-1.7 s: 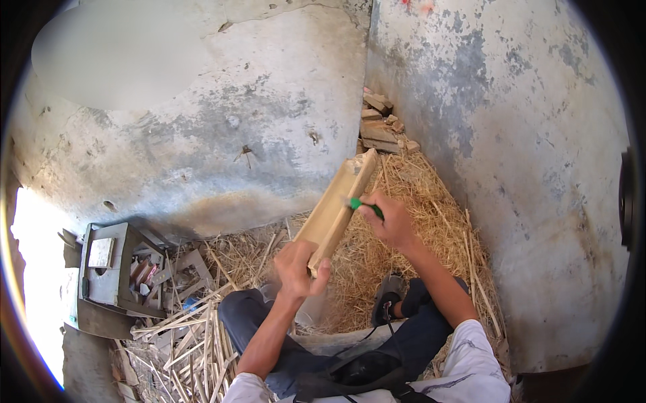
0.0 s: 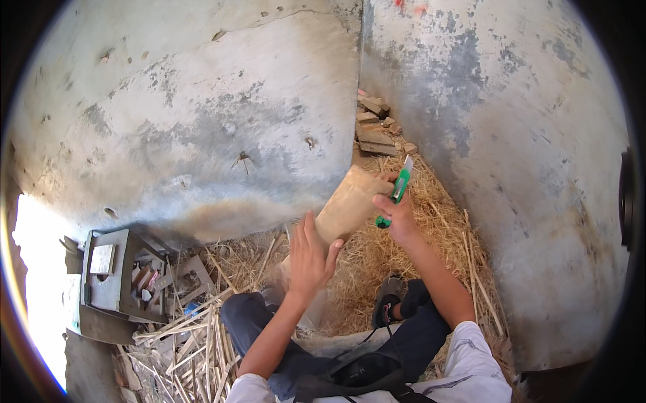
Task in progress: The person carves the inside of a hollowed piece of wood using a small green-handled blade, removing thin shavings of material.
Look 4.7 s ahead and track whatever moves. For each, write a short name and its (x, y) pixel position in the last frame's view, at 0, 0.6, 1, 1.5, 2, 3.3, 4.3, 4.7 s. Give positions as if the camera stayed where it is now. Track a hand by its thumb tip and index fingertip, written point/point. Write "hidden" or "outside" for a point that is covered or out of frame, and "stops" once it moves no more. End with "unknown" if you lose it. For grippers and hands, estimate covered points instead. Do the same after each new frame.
hollowed half-section of bamboo: (338, 217) (334, 215) (348, 226) (331, 223) (325, 226) (324, 224) (322, 218) (328, 221)
green utility knife: (397, 190) (404, 206) (408, 190) (386, 198) (367, 203) (354, 219) (381, 191) (358, 220)
left hand: (336, 237)/(311, 213) (283, 208)/(285, 200) (317, 252)/(326, 231) (322, 266)/(328, 238) (318, 267)/(322, 238) (324, 261)/(324, 229) (330, 256)/(310, 226) (333, 251)/(307, 218)
right hand: (377, 199)/(385, 181) (361, 222)/(381, 198) (390, 193)/(395, 175) (375, 207)/(381, 188) (355, 213)/(362, 206) (352, 223)/(357, 216) (370, 193)/(370, 184) (342, 216)/(342, 212)

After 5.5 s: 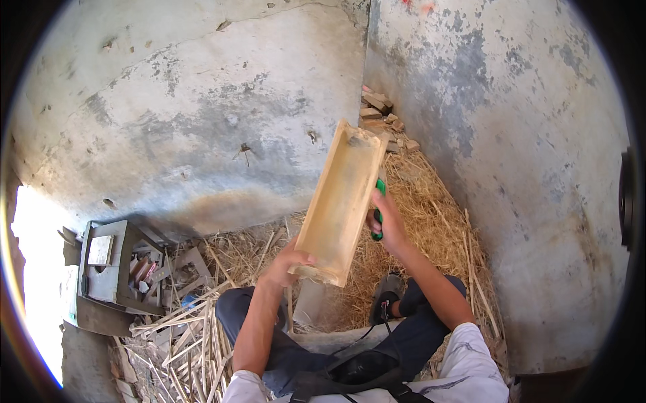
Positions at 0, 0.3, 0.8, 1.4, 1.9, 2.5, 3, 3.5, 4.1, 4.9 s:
hollowed half-section of bamboo: (340, 203) (320, 194) (322, 196) (321, 196) (325, 201) (340, 216) (345, 242) (362, 273) (406, 276) (418, 279)
green utility knife: (378, 205) (356, 236) (356, 226) (358, 221) (368, 204) (417, 179) (410, 222) (389, 283) (433, 276) (415, 301)
left hand: (313, 260)/(318, 230) (293, 255)/(303, 230) (294, 263)/(299, 223) (295, 257)/(307, 234) (296, 262)/(305, 224) (288, 277)/(305, 256) (286, 312)/(343, 282) (307, 340)/(369, 300) (352, 346)/(334, 303) (383, 332)/(380, 307)
right hand: (375, 192)/(365, 195) (353, 241)/(356, 228) (351, 234)/(356, 222) (353, 228)/(357, 216) (362, 211)/(366, 200) (426, 161)/(409, 165) (395, 225)/(395, 184) (403, 242)/(378, 205) (443, 259)/(441, 210) (448, 286)/(441, 217)

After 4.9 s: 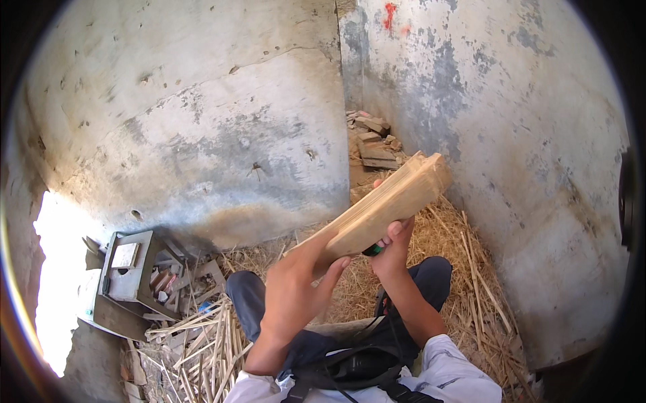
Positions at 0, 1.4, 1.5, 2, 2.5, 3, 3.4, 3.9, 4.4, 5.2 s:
hollowed half-section of bamboo: (365, 221) (331, 208) (330, 210) (335, 208) (335, 211) (335, 215) (331, 217) (364, 236) (354, 240) (343, 251)
green utility knife: (374, 248) (384, 245) (408, 231) (363, 258) (364, 259) (379, 246) (432, 203) (398, 234) (385, 247) (382, 256)
left hand: (341, 261)/(331, 232) (315, 268)/(318, 251) (316, 268)/(318, 251) (321, 268)/(322, 250) (322, 268)/(323, 251) (322, 269)/(322, 253) (318, 271)/(314, 257) (340, 276)/(338, 267) (316, 227)/(333, 197) (302, 230)/(342, 231)
right hand: (389, 223)/(392, 186) (380, 244)/(387, 235) (390, 236)/(397, 228) (356, 262)/(364, 251) (357, 261)/(365, 250) (372, 246)/(379, 236) (423, 209)/(424, 200) (387, 231)/(381, 215) (340, 267)/(362, 227) (353, 265)/(363, 249)

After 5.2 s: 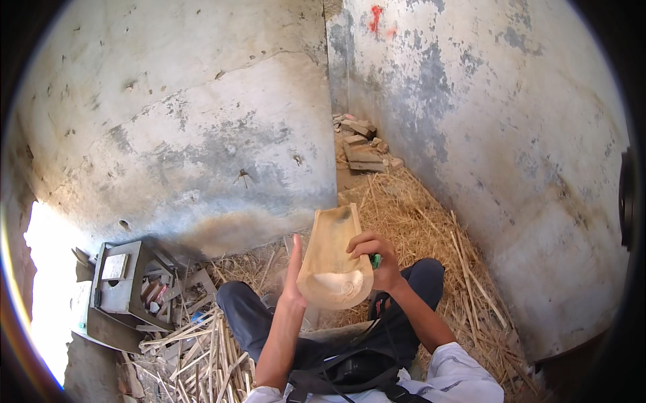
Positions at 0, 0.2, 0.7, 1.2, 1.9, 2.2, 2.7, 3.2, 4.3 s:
hollowed half-section of bamboo: (335, 257) (327, 253) (305, 238) (294, 228) (300, 228) (303, 231) (279, 237) (306, 256) (299, 262)
green utility knife: (376, 261) (368, 274) (370, 261) (379, 248) (384, 231) (380, 235) (379, 229) (360, 243) (351, 284)
left hand: (293, 237)/(333, 237) (303, 245)/(325, 236) (288, 245)/(292, 229) (319, 257)/(282, 226) (306, 271)/(289, 231) (304, 280)/(297, 244) (279, 263)/(283, 243) (284, 255)/(298, 238) (278, 250)/(284, 231)
right hand: (346, 271)/(356, 255) (355, 273)/(353, 259) (352, 267)/(337, 241) (364, 256)/(352, 224) (360, 254)/(346, 224) (357, 256)/(339, 227) (360, 239)/(350, 223) (334, 261)/(334, 236) (351, 294)/(351, 276)

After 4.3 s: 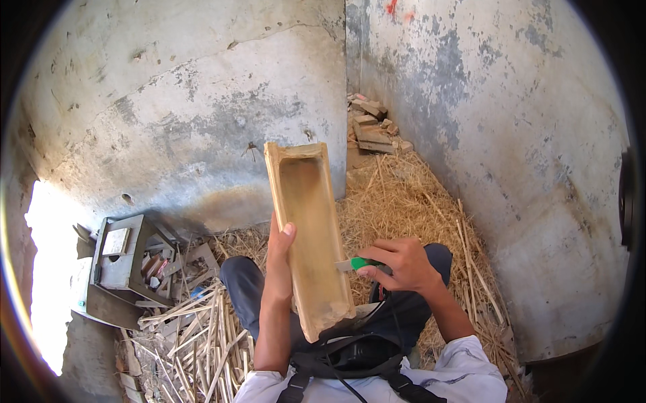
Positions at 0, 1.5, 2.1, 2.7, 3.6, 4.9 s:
hollowed half-section of bamboo: (309, 239) (314, 250) (315, 254) (323, 263) (326, 254) (320, 254)
green utility knife: (361, 264) (363, 253) (361, 236) (366, 198) (381, 192) (388, 183)
left hand: (289, 224)/(295, 206) (286, 235)/(307, 226) (291, 242)/(304, 227) (299, 251)/(317, 243) (327, 257)/(306, 215) (311, 256)/(303, 218)
right hand: (361, 274)/(362, 256) (359, 261)/(362, 247) (356, 244)/(360, 229) (360, 203)/(366, 195) (351, 191)/(353, 190) (363, 185)/(361, 187)

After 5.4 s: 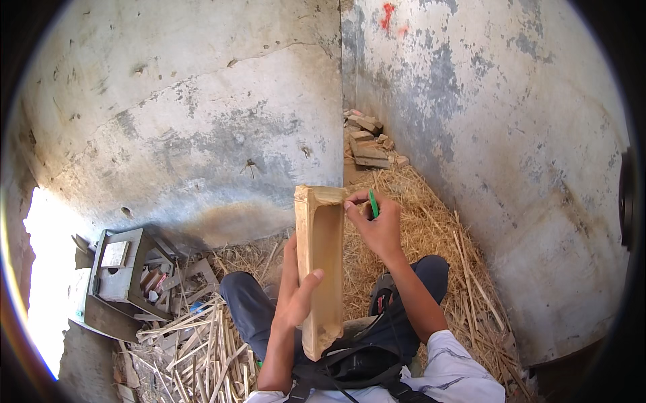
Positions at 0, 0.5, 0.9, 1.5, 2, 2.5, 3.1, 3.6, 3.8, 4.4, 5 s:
hollowed half-section of bamboo: (321, 269) (321, 270) (321, 271) (322, 255) (327, 252) (317, 265) (316, 276) (309, 275) (308, 277) (311, 279) (313, 275)
green utility knife: (373, 205) (377, 195) (385, 195) (391, 208) (380, 213) (366, 228) (358, 248) (356, 247) (377, 230) (356, 247) (395, 226)
left hand: (320, 274)/(300, 233) (311, 273)/(302, 236) (307, 276)/(303, 239) (316, 285)/(300, 235) (331, 290)/(314, 241) (339, 302)/(327, 248) (335, 314)/(315, 251) (318, 319)/(325, 253) (316, 316)/(326, 255) (322, 316)/(325, 250) (330, 308)/(319, 244)
right hand: (349, 204)/(351, 203) (353, 198)/(352, 200) (378, 185)/(373, 190) (370, 202)/(360, 189) (349, 216)/(343, 207) (359, 235)/(353, 225) (354, 262)/(362, 240) (353, 257)/(360, 241) (369, 237)/(365, 235) (349, 258)/(359, 239) (363, 238)/(364, 229)

